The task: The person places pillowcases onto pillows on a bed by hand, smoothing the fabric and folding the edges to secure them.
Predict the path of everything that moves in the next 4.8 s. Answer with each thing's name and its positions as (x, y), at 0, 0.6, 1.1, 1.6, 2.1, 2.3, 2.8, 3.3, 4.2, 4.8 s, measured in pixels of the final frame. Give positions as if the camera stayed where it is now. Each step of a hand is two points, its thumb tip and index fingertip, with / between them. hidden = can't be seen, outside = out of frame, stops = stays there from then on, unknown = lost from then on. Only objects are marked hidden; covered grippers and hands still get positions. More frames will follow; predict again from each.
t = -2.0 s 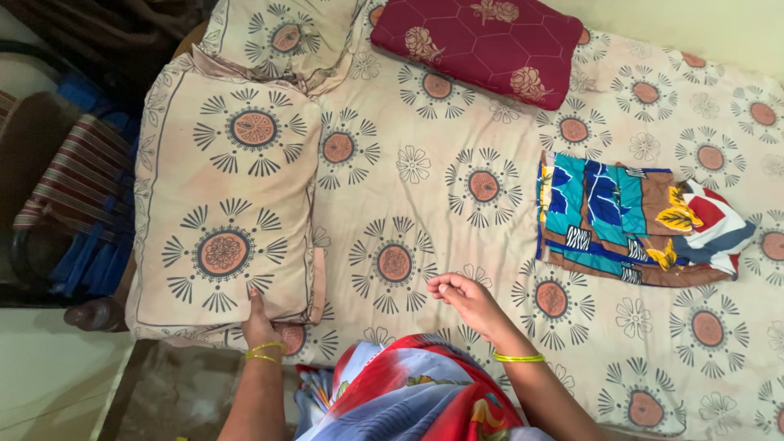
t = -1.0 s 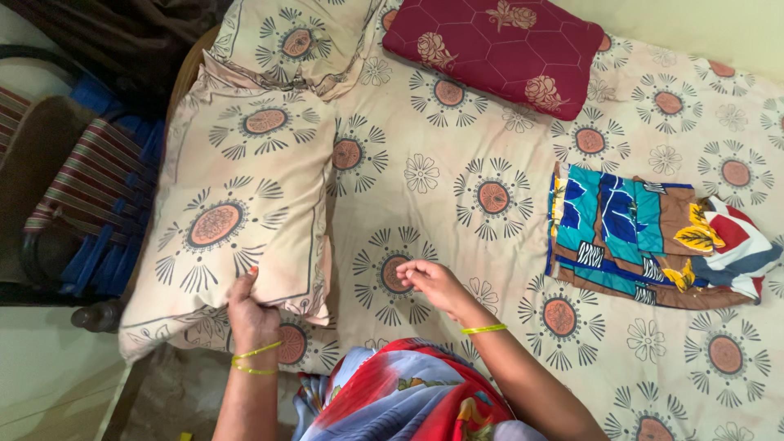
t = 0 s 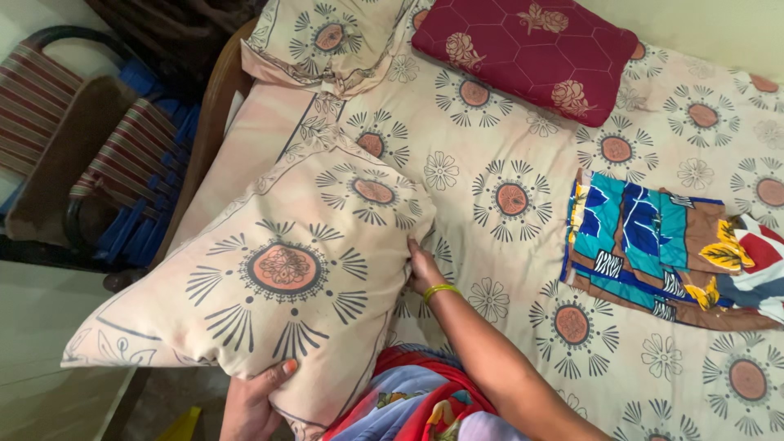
cream pillow: (288, 263) (374, 262) (441, 260) (422, 272) (420, 279) (418, 283) (415, 280) (411, 272) (438, 231) (439, 198)
peach floral pillowcase: (288, 263) (374, 262) (441, 260) (422, 272) (420, 279) (418, 283) (415, 280) (411, 272) (438, 231) (439, 198)
left hand: (292, 365)/(281, 323) (317, 343)/(323, 299) (357, 268)/(367, 253) (311, 290)/(295, 283) (294, 324)/(282, 330) (296, 326)/(298, 339) (296, 321)/(295, 333) (296, 312)/(293, 320) (297, 183)/(293, 173) (355, 248)/(325, 241)
right hand: (410, 237)/(396, 242) (507, 254)/(492, 247) (520, 319)/(512, 321) (473, 348)/(467, 348) (546, 328)/(564, 326) (547, 324)/(563, 322) (544, 323)/(534, 320) (550, 309)/(544, 326) (617, 229)/(615, 216) (508, 269)/(514, 253)

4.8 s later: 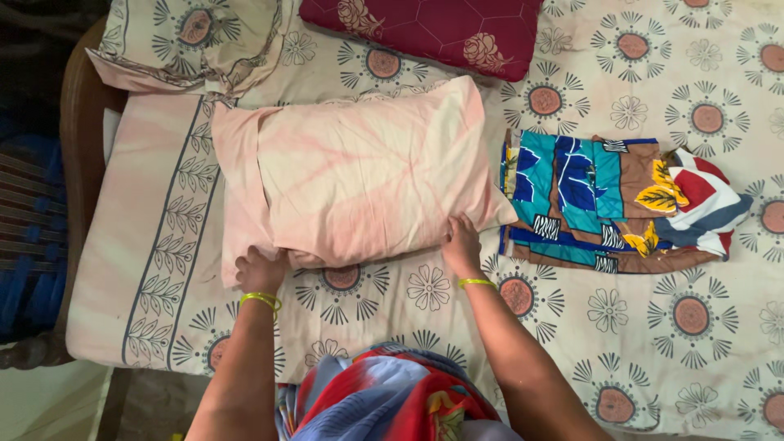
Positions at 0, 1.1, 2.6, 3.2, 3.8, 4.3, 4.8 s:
cream pillow: (361, 178) (362, 186) (397, 242) (447, 257) (467, 267) (496, 281) (520, 273)
peach floral pillowcase: (361, 178) (362, 186) (351, 246) (341, 259) (377, 285) (440, 306) (438, 285)
left hand: (284, 251)/(252, 250) (255, 272)/(249, 267) (258, 236)/(255, 230) (225, 210)/(221, 218) (334, 229)/(304, 190) (448, 256)/(403, 210) (396, 234)/(372, 199)
right hand: (447, 235)/(451, 217) (417, 249)/(413, 242) (402, 352)/(427, 337) (633, 285)/(610, 266) (654, 272)/(641, 270) (473, 307)/(523, 262) (539, 259)/(558, 258)

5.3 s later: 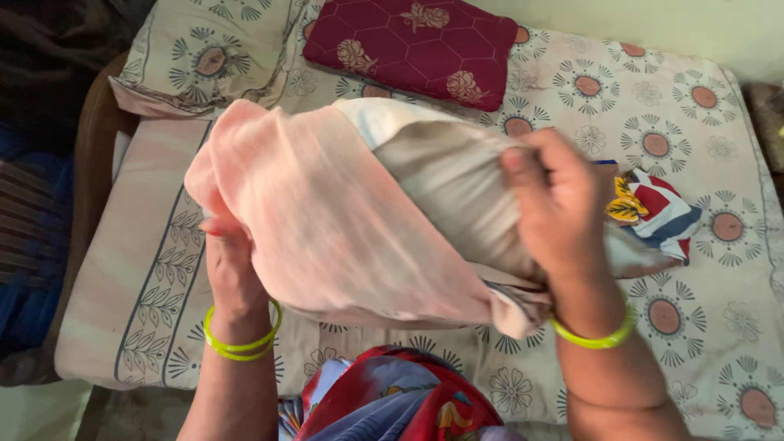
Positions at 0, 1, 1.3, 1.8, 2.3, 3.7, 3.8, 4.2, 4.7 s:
cream pillow: (453, 190) (430, 204) (420, 205) (403, 196) (381, 162) (442, 213) (452, 218) (453, 245) (463, 263)
peach floral pillowcase: (331, 227) (353, 254) (349, 258) (335, 262) (325, 246) (328, 226) (329, 230) (341, 235) (348, 258)
left hand: (207, 225)/(241, 161) (288, 191)/(290, 174) (287, 199)/(288, 188) (260, 204)/(262, 190) (252, 212)/(220, 202) (412, 349)/(409, 340) (413, 358)/(411, 352) (324, 232)/(319, 223) (367, 199)/(355, 179)
right hand: (507, 147)/(512, 164) (465, 172)/(487, 187) (465, 190)/(473, 188) (466, 222)/(485, 204) (467, 216)/(502, 202) (468, 156)/(464, 156) (455, 147)/(464, 180) (430, 199)/(434, 165) (453, 243)/(475, 209)

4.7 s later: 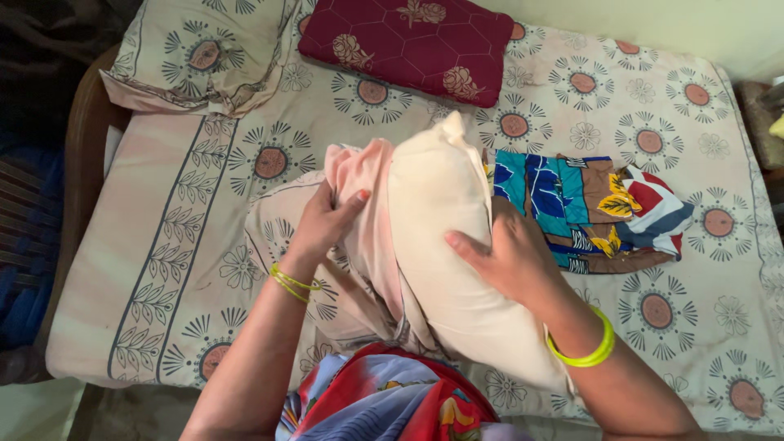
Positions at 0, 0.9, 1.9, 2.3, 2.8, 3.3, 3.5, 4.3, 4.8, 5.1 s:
cream pillow: (459, 257) (445, 266) (465, 236) (451, 224) (351, 180) (385, 245) (404, 267) (388, 259) (417, 266) (419, 272)
peach floral pillowcase: (343, 251) (311, 229) (341, 239) (336, 233) (252, 175) (257, 207) (267, 213) (271, 213) (286, 231) (292, 235)
left hand: (363, 192)/(352, 172) (270, 207)/(292, 205) (395, 302)/(400, 294) (377, 275)/(384, 253) (256, 186)/(258, 176) (311, 233)/(290, 227) (342, 272)/(316, 265) (261, 276)/(243, 277) (233, 290)/(241, 298) (221, 279)/(219, 287)
right hand: (450, 237)/(472, 203) (518, 247)/(527, 275) (491, 248)/(514, 223) (501, 191)/(477, 208) (423, 101)/(374, 87) (436, 223)/(418, 217) (449, 266)/(435, 263) (478, 246)/(465, 253) (494, 253)/(482, 256) (481, 259)/(493, 263)

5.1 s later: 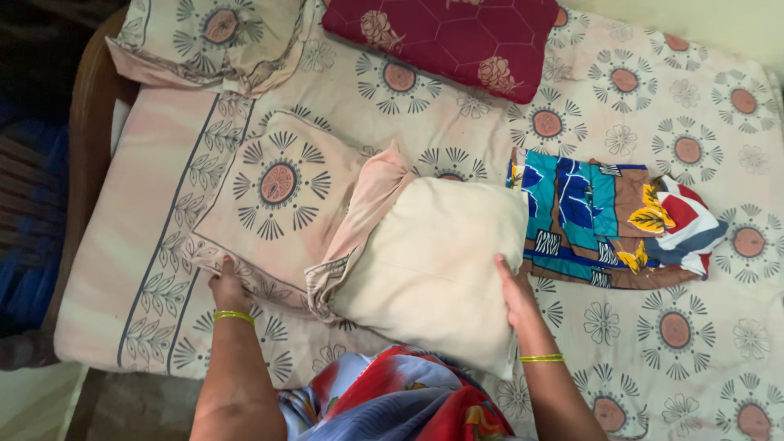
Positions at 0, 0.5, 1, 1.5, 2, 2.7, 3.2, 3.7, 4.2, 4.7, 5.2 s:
cream pillow: (431, 263) (446, 265) (515, 259) (521, 234) (517, 249) (560, 247) (606, 234) (571, 219) (448, 237) (438, 219) (438, 219)
peach floral pillowcase: (300, 214) (287, 223) (289, 240) (299, 225) (314, 228) (303, 238) (264, 275) (262, 266) (203, 230) (416, 279) (535, 317)
left hand: (227, 257)/(224, 264) (164, 256)/(169, 249) (61, 288)/(71, 279) (149, 271)/(144, 274) (291, 184)/(293, 194) (231, 226)/(225, 221) (129, 304)/(123, 308) (267, 275)/(267, 281) (193, 261)/(190, 248) (409, 315)/(417, 300) (397, 304)/(402, 297)
right hand: (498, 255)/(509, 259) (541, 243)/(537, 243) (687, 246)/(683, 253) (666, 266)/(670, 274) (651, 362)/(643, 338) (717, 382)/(685, 350) (747, 320)/(728, 303) (770, 221)/(757, 215) (552, 287)/(552, 296) (436, 350)/(470, 285) (551, 346)/(579, 324)

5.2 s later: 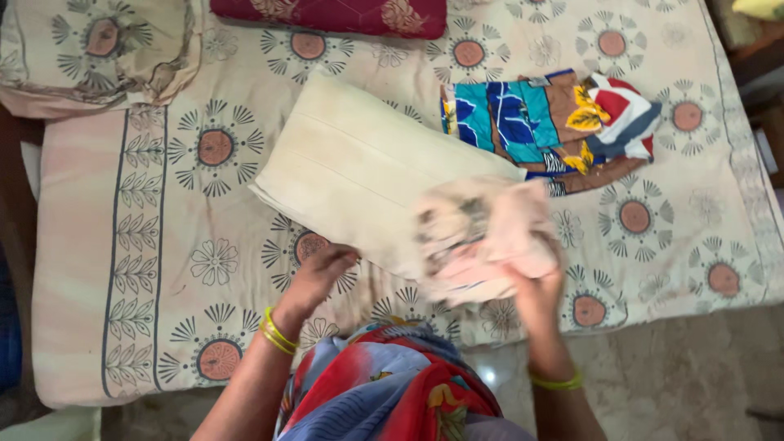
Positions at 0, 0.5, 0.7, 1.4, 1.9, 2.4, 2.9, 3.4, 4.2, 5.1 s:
peach floral pillowcase: (484, 239) (584, 400) (558, 413) (497, 358) hidden hidden hidden hidden hidden hidden
teal and brown leaf-print pillowcase: (537, 118) (537, 118) (537, 118) (537, 118) (532, 105) (549, 81) (466, 139) (419, 192) (370, 213) (337, 216)
left hand: (350, 262)/(357, 255) (293, 266)/(298, 268) (297, 259)/(302, 264) (307, 256)/(312, 262) (286, 248)/(290, 255) (290, 245)/(292, 248) (344, 224)/(346, 221) (363, 214)/(374, 211) (334, 196)/(352, 181) (226, 186)/(239, 169)
right hand: (503, 261)/(525, 234) (608, 385)/(629, 402) (596, 410)/(611, 428) (550, 206)/(551, 201) (537, 136)/(549, 138) (544, 95)/(550, 81) (421, 189)/(408, 178) (408, 249)/(413, 218) (409, 280)/(397, 242) (499, 192)/(497, 184)

